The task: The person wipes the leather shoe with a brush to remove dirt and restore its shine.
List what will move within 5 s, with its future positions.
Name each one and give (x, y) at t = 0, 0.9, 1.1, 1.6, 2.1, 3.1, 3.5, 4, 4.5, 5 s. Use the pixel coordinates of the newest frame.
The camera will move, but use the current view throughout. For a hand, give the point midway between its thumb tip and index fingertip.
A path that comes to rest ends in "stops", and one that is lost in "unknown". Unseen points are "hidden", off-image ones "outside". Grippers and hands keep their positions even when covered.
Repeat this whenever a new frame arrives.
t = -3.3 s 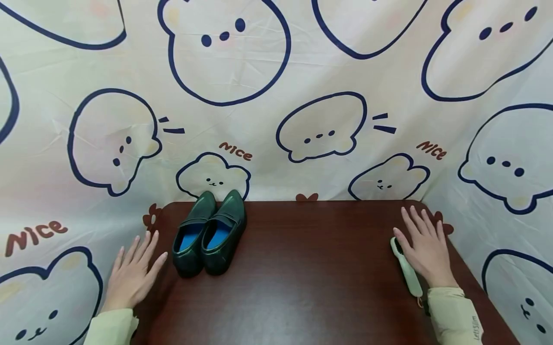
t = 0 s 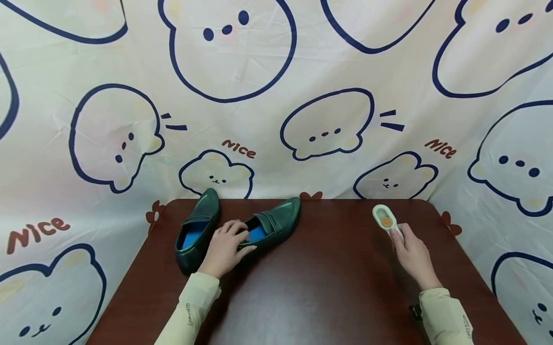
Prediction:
dark green leather loafer: (267, 227) (287, 235) (298, 235) (298, 235) (304, 242) (299, 233) (300, 229) (301, 233) (305, 233) (307, 226)
pale green shoe brush: (393, 229) (393, 229) (392, 229) (390, 229) (391, 229) (350, 226) (335, 228) (337, 228) (317, 233) (294, 232)
left hand: (246, 245) (256, 242) (262, 239) (257, 234) (261, 235) (262, 221) (264, 220) (262, 219) (271, 211) (269, 207)
right hand: (387, 231) (387, 232) (383, 231) (381, 231) (383, 232) (339, 229) (325, 231) (326, 230) (309, 238) (287, 239)

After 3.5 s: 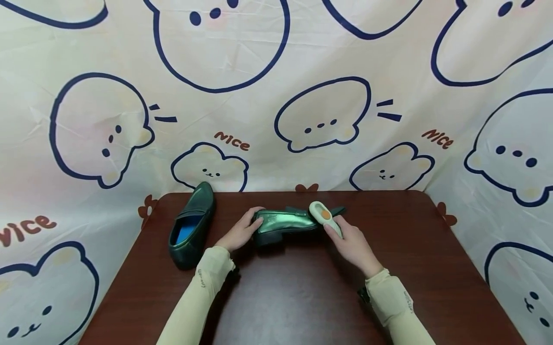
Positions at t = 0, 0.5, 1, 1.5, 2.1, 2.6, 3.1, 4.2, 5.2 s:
pale green shoe brush: (331, 222) (332, 222) (312, 228) (288, 227) (306, 223) (299, 228) (290, 230) (288, 223) (321, 221)
left hand: (259, 214) (257, 213) (266, 205) (264, 201) (265, 209) (266, 207) (264, 202) (270, 205) (265, 206)
right hand: (321, 225) (322, 224) (304, 232) (282, 234) (301, 228) (293, 234) (284, 236) (284, 229) (314, 227)

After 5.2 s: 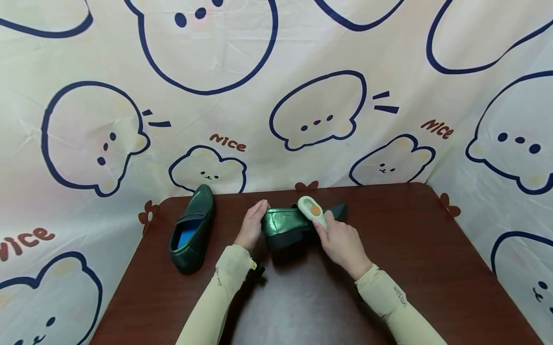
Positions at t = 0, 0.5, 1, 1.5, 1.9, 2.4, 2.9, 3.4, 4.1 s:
pale green shoe brush: (321, 219) (285, 235) (307, 226) (319, 221) (283, 225) (304, 217) (318, 216) (290, 232) (332, 218)
right hand: (314, 226) (282, 240) (303, 232) (314, 228) (280, 230) (299, 223) (311, 222) (286, 237) (328, 224)

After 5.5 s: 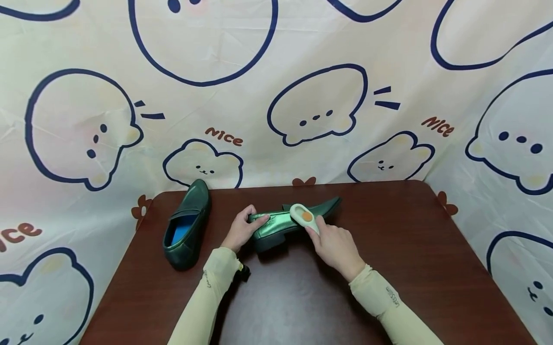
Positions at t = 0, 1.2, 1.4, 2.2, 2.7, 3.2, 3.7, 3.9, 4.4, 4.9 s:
pale green shoe brush: (312, 224) (333, 212) (333, 214) (304, 229) (321, 223) (341, 211) (320, 219) (319, 219) (350, 209) (333, 216)
left hand: (255, 219) (259, 218) (264, 215) (270, 216) stops
right hand: (306, 230) (329, 218) (328, 220) (300, 235) (316, 230) (336, 217) (315, 225) (314, 225) (343, 216) (327, 221)

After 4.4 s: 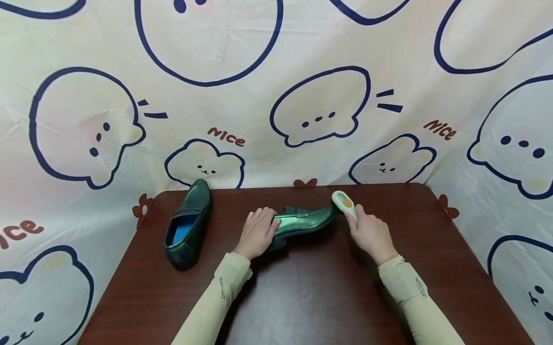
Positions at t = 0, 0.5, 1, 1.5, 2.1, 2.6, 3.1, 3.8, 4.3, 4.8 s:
pale green shoe brush: (352, 211) (334, 217) (331, 219) (354, 207) (324, 225) (339, 214) (356, 204) (348, 215) (366, 205) (339, 216)
right hand: (345, 217) (329, 222) (326, 226) (348, 212) (319, 232) (333, 221) (349, 209) (341, 221) (359, 210) (332, 223)

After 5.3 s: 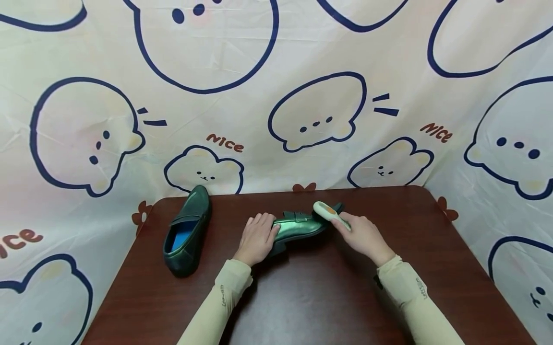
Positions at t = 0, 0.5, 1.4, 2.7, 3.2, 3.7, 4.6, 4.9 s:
pale green shoe brush: (337, 218) (348, 206) (333, 219) (326, 223) (334, 220) (356, 204) (334, 221) (327, 222)
right hand: (329, 225) (341, 213) (328, 226) (322, 230) (328, 223) (349, 206) (327, 226) (323, 231)

